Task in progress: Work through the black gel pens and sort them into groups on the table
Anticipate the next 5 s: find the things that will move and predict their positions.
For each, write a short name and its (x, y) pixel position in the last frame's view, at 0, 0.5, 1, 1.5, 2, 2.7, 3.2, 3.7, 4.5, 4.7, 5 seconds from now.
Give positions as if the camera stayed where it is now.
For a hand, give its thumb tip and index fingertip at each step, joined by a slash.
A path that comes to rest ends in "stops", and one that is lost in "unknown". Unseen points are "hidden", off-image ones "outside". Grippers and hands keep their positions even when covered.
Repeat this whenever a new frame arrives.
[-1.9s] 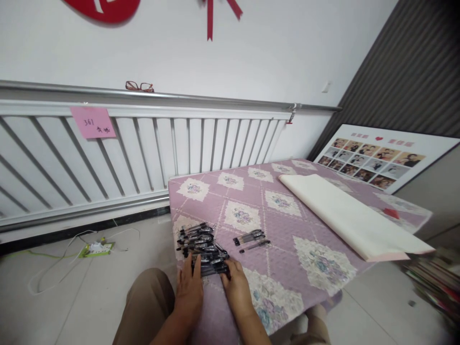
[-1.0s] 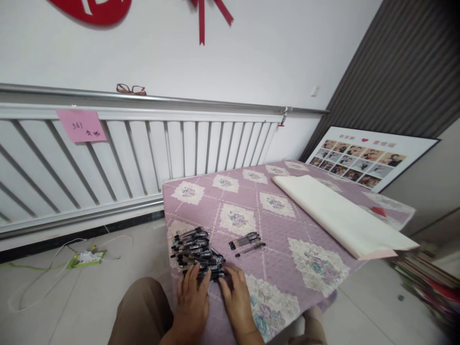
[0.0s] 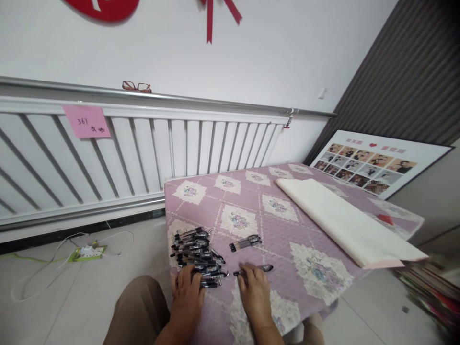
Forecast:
black gel pen: (253, 270) (255, 280) (242, 308) (250, 313) (257, 308) (219, 280) (222, 294) (224, 305) (221, 304) stops
left hand: (196, 288)/(201, 278) (197, 291)/(204, 275) (212, 302)/(217, 292) (202, 292)/(207, 295) (198, 289)/(203, 292) (196, 287)/(201, 288) (203, 295)/(207, 295) (221, 306)/(223, 300) (216, 306)/(221, 299) stops
right hand: (241, 273)/(241, 264) (242, 277)/(242, 273) (225, 303)/(222, 299) (233, 296)/(238, 282) (251, 305)/(252, 298) (230, 287)/(229, 278) (242, 287)/(237, 290) (234, 293)/(230, 294) (230, 291)/(232, 307) stops

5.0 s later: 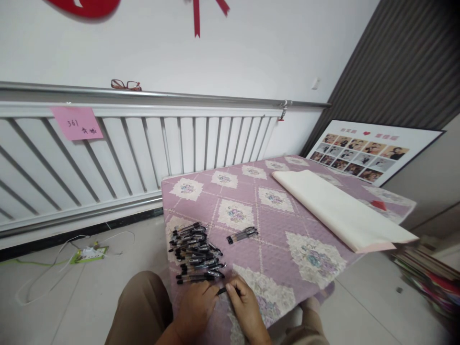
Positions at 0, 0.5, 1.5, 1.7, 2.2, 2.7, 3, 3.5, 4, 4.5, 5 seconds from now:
black gel pen: (218, 292) (218, 292) (218, 292) (218, 292) (218, 293) (217, 292) (217, 292) (217, 289) (216, 289) (211, 284) (208, 275)
left hand: (214, 294)/(220, 288) (213, 293)/(219, 288) (212, 293)/(218, 290) (213, 294)/(217, 290) (212, 295)/(218, 291) (212, 294)/(217, 291) (212, 293)/(217, 290) (212, 292)/(217, 288) (211, 292)/(217, 288) (206, 287)/(212, 280) (200, 275)/(205, 268)
right hand: (227, 282)/(229, 295) (230, 284)/(229, 279) (229, 288)/(227, 279) (227, 281)/(232, 293) (228, 286)/(231, 295) (227, 282)/(229, 290) (225, 280)/(231, 295) (234, 278)/(231, 273) (237, 279)/(234, 278) (237, 277)/(234, 274) (235, 277)/(232, 273)

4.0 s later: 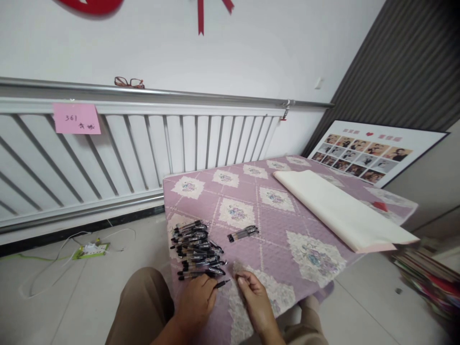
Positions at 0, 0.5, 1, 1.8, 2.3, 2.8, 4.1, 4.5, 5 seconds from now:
black gel pen: (217, 286) (212, 280) (209, 272) hidden hidden hidden hidden hidden hidden
black gel pen: (244, 235) (244, 235) (244, 235) (244, 235) (244, 235) (246, 239) (255, 261) stops
left hand: (212, 288)/(218, 285) (207, 283)/(213, 277) (201, 271)/(206, 265) (196, 285)/(204, 268) stops
right hand: (238, 276)/(235, 275) (238, 274)/(235, 271) (236, 274)/(233, 270) (229, 266)/(225, 263) (244, 246)/(244, 236) (240, 247)/(241, 238) (246, 258)/(245, 254) (245, 256)/(245, 253) (242, 258)/(241, 258)

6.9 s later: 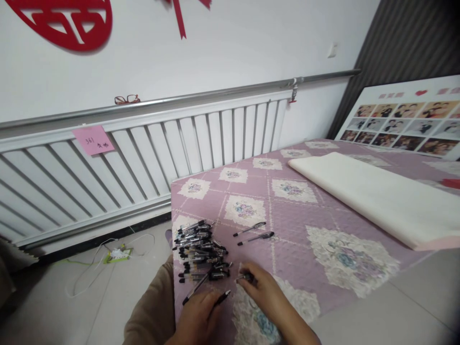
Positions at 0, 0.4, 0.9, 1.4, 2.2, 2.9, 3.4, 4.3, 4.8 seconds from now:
black gel pen: (218, 301) (216, 300) (217, 301) (220, 300) (218, 302) (218, 302) (217, 299) (218, 284) (218, 273)
left hand: (215, 306)/(223, 296) (214, 305)/(222, 294) (215, 306)/(224, 294) (215, 306)/(223, 298) (215, 305)/(223, 296) (215, 305)/(222, 299) (215, 306)/(222, 296) (201, 287)/(209, 279) (202, 276)/(207, 267)
right hand: (240, 277)/(240, 276) (231, 277)/(229, 274) (222, 285)/(231, 297) (231, 298)/(225, 290) (227, 289)/(228, 294) (226, 288)/(229, 295) (232, 277)/(228, 278) (234, 285)/(229, 279) (235, 274)/(231, 271)

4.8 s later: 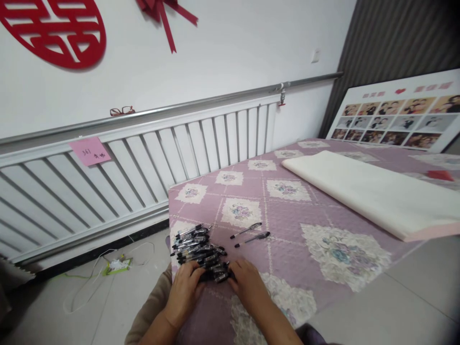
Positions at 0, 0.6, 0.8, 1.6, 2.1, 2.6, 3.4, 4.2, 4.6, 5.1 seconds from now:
black gel pen: (252, 240) (252, 239) (251, 240) (239, 260) (215, 289) stops
left hand: (200, 280)/(205, 270) (207, 296)/(214, 286) (210, 298)/(216, 290) (202, 296)/(215, 284) (207, 290)/(215, 287) (210, 291)/(216, 290) stops
right hand: (233, 276)/(228, 273) (254, 250)/(251, 235) (254, 246)/(251, 232) (245, 263)/(243, 261) (223, 299)/(220, 287) (226, 296)/(222, 291) (226, 289)/(226, 290) stops

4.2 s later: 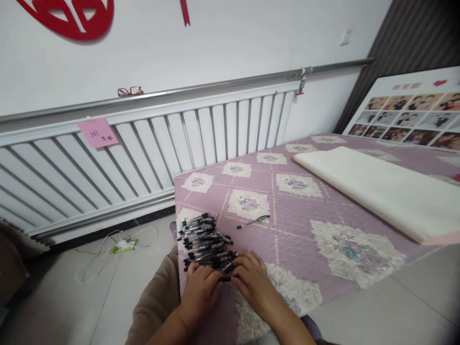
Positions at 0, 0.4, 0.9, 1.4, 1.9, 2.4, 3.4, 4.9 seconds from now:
black gel pen: (222, 279) (222, 278) (222, 278) (222, 278) (221, 276) (216, 268) hidden hidden
black gel pen: (253, 221) (253, 221) (253, 221) (253, 221) (253, 221) (253, 221) (253, 221) (254, 249)
left hand: (217, 279)/(223, 277) (218, 279)/(223, 277) (217, 279)/(223, 277) (218, 279)/(223, 278) (216, 277)/(222, 276) (211, 273)/(217, 269) (208, 272)/(214, 264) (243, 257)/(248, 256)
right hand: (233, 278)/(232, 279) (233, 280)/(231, 276) (233, 277)/(233, 278) (232, 278)/(233, 277) (243, 272)/(242, 272) (240, 272)/(236, 269) (249, 261)/(246, 256) (264, 241)/(262, 247)

